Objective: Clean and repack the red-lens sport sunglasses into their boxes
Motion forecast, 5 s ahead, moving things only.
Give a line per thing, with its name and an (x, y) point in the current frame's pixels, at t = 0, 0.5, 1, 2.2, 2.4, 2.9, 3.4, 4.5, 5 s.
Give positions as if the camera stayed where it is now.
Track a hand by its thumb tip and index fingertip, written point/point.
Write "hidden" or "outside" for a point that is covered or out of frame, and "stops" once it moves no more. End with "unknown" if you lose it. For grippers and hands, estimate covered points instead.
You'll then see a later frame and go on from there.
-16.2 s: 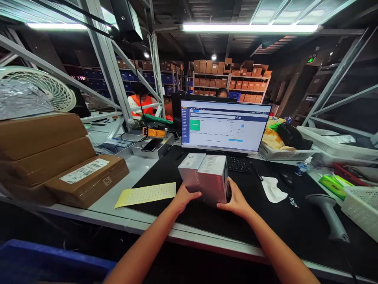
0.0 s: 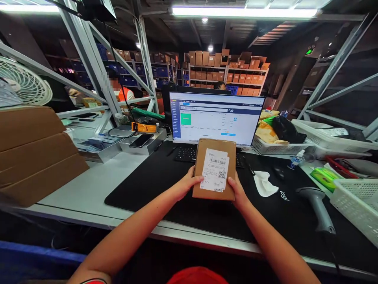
taped cardboard box with white label: (215, 170) (193, 158) (174, 150) (174, 155) (174, 156) (174, 156) (174, 156) (173, 154) (169, 150)
white cleaning cloth: (265, 184) (265, 184) (270, 160) (215, 169) stops
left hand: (205, 176)/(203, 165) (185, 163)/(185, 159) (167, 159)/(168, 153) (165, 159)/(165, 155) (165, 161)/(165, 155) (165, 161)/(166, 155) (165, 161)/(166, 154) (162, 160)/(164, 153) (157, 157)/(159, 153)
right hand: (230, 176)/(228, 164) (245, 176)/(247, 170) (266, 161)/(269, 159) (271, 170)/(274, 163) (274, 172)/(277, 165) (276, 173)/(280, 167) (277, 173)/(278, 168) (276, 173)/(278, 168) (273, 171)/(277, 168)

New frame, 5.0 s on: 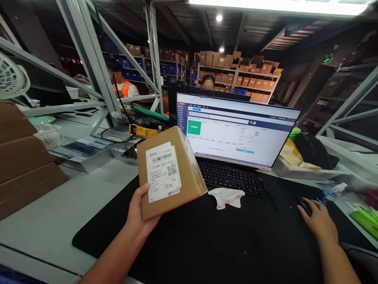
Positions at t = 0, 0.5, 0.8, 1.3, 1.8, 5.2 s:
taped cardboard box with white label: (169, 173) (173, 174) (172, 172) (173, 177) (155, 188) (151, 194)
gray barcode scanner: (361, 259) (361, 259) (361, 259) hidden hidden (219, 240)
black computer mouse: (307, 207) (304, 205) (304, 205) (295, 199) (285, 192) (308, 210)
left hand: (151, 186)/(156, 175) (156, 185)/(160, 176) (157, 184)/(162, 176) (155, 188)/(163, 183) (139, 207)/(138, 192) (149, 214)/(128, 195)

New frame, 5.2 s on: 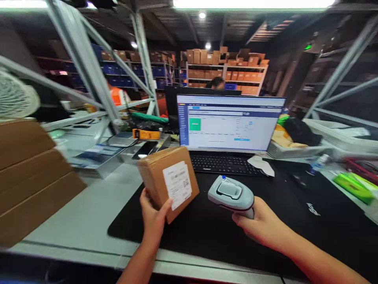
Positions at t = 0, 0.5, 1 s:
taped cardboard box with white label: (170, 182) (158, 160) (140, 129)

